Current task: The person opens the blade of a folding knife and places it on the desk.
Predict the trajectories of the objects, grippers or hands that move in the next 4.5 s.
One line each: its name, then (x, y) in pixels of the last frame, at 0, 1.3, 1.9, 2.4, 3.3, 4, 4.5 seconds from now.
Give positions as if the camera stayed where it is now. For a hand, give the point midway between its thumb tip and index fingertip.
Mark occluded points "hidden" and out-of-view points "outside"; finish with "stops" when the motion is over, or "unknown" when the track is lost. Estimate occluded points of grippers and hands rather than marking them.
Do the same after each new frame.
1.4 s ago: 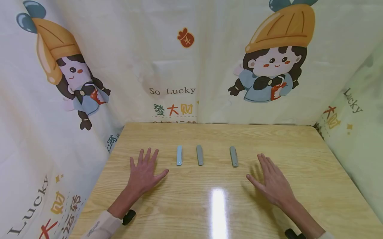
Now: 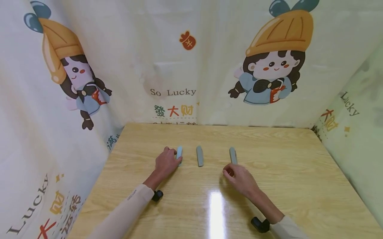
light blue folding knife: (180, 154) (180, 157) (184, 161) (192, 168) (203, 175) (204, 175) (205, 181)
left hand: (177, 157) (180, 159) (183, 162) (192, 168) (204, 176) (204, 176) (207, 170)
right hand: (224, 174) (218, 171) (210, 174) (206, 171) (206, 172) (209, 172) (208, 176)

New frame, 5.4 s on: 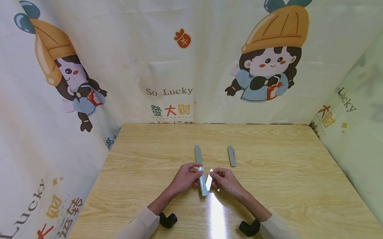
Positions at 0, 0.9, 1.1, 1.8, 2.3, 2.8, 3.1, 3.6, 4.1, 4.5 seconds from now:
light blue folding knife: (203, 183) (208, 188) (209, 190) (207, 186) (206, 184) (205, 180) (204, 180) (205, 182) (202, 176) (193, 169)
left hand: (203, 171) (208, 185) (207, 190) (205, 185) (201, 182) (197, 183) (196, 185) (199, 190) (194, 180) (190, 174)
right hand: (210, 178) (215, 176) (215, 176) (221, 176) (225, 178) (227, 178) (226, 178) (225, 177) (222, 175) (226, 169)

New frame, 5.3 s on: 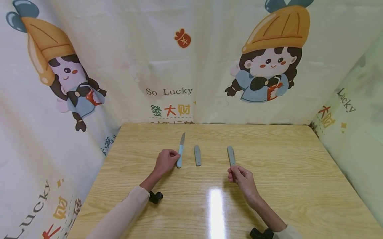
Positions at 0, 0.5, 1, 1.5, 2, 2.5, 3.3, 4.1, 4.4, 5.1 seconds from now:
gray-green folding knife: (197, 155) (197, 155) (197, 155) (197, 155) (197, 155) (197, 153) (198, 156) (207, 165) stops
left hand: (179, 157) (177, 157) (176, 156) (183, 149) (196, 155) (196, 156) (198, 156) (208, 168) stops
right hand: (231, 171) (230, 173) (229, 174) (228, 174) (225, 172) (220, 172) (219, 168) (211, 164) stops

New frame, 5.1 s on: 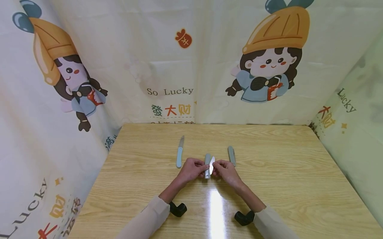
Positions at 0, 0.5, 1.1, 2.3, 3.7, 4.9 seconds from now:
gray-green folding knife: (208, 166) (209, 167) (211, 183) (210, 184) (207, 174) (211, 173)
left hand: (208, 169) (205, 160) (208, 179) (203, 182) (199, 179) (207, 182)
right hand: (213, 166) (216, 168) (215, 176) (221, 176) (226, 172) (213, 170)

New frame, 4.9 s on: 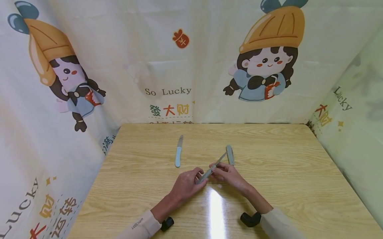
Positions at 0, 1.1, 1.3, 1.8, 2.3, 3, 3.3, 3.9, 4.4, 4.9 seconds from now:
gray-green folding knife: (209, 172) (203, 154) (201, 154) (201, 153) stops
left hand: (205, 180) (203, 161) (202, 161) (201, 160) (201, 160) (198, 152) (202, 155) (203, 163) (205, 164) (208, 160)
right hand: (212, 169) (212, 167) (212, 167) (213, 168) (214, 169) (224, 157) (227, 151) (228, 155) (229, 155) (224, 159)

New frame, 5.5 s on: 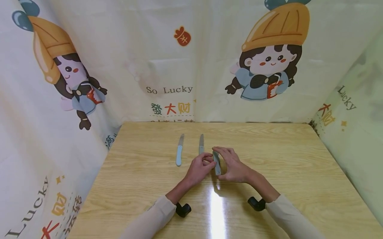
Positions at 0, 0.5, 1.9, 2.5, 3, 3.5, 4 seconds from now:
gray-green folding knife: (217, 163) (216, 165) (215, 167) (215, 171) (217, 180) (215, 180) (214, 179)
left hand: (215, 160) (215, 162) (212, 162) (209, 162) (213, 177) (210, 176) (208, 176)
right hand: (214, 164) (213, 165) (219, 164) (221, 167) (220, 171) (222, 170) (225, 170)

